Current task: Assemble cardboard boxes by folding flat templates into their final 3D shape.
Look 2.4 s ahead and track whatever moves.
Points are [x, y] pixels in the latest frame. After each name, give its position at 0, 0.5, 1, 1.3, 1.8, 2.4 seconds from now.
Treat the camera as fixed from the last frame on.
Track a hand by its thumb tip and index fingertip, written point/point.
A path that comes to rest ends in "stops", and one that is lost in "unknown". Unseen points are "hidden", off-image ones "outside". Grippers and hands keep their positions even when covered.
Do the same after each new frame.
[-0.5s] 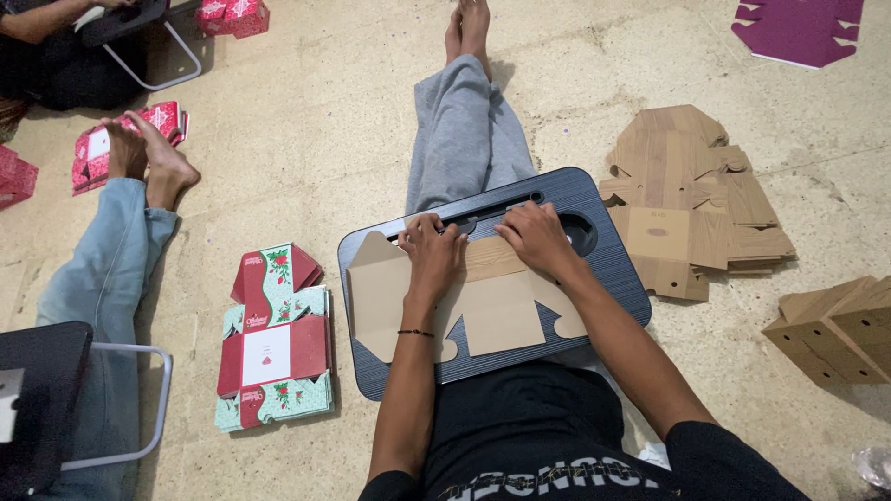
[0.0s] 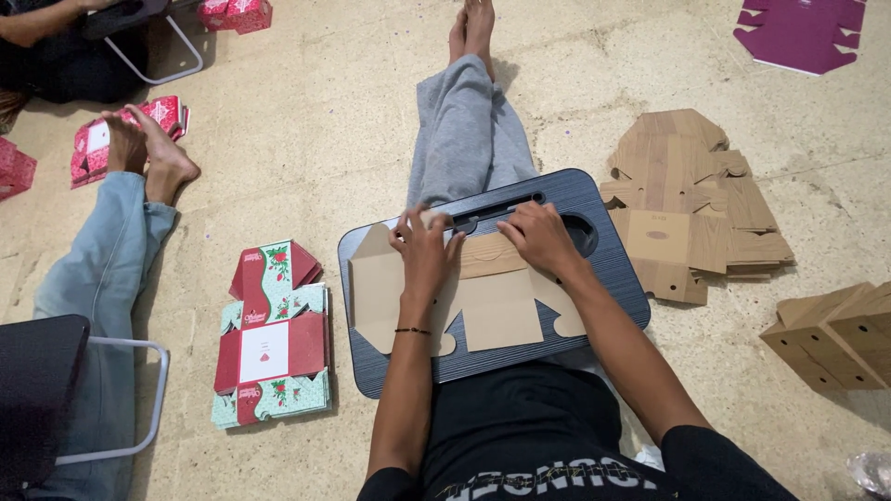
brown wood-grain cardboard box template: [480, 292] [484, 284] [496, 288] [493, 287] [496, 291] [496, 283]
left hand: [460, 234]/[445, 219] [434, 251]/[431, 235] [445, 255]/[449, 247] [446, 249]/[443, 249] [449, 252]/[447, 252] [456, 241]/[446, 233]
right hand: [496, 225]/[512, 237] [500, 234]/[521, 228] [454, 248]/[463, 251] [455, 245]/[465, 251] [462, 243]/[472, 252] [465, 236]/[477, 242]

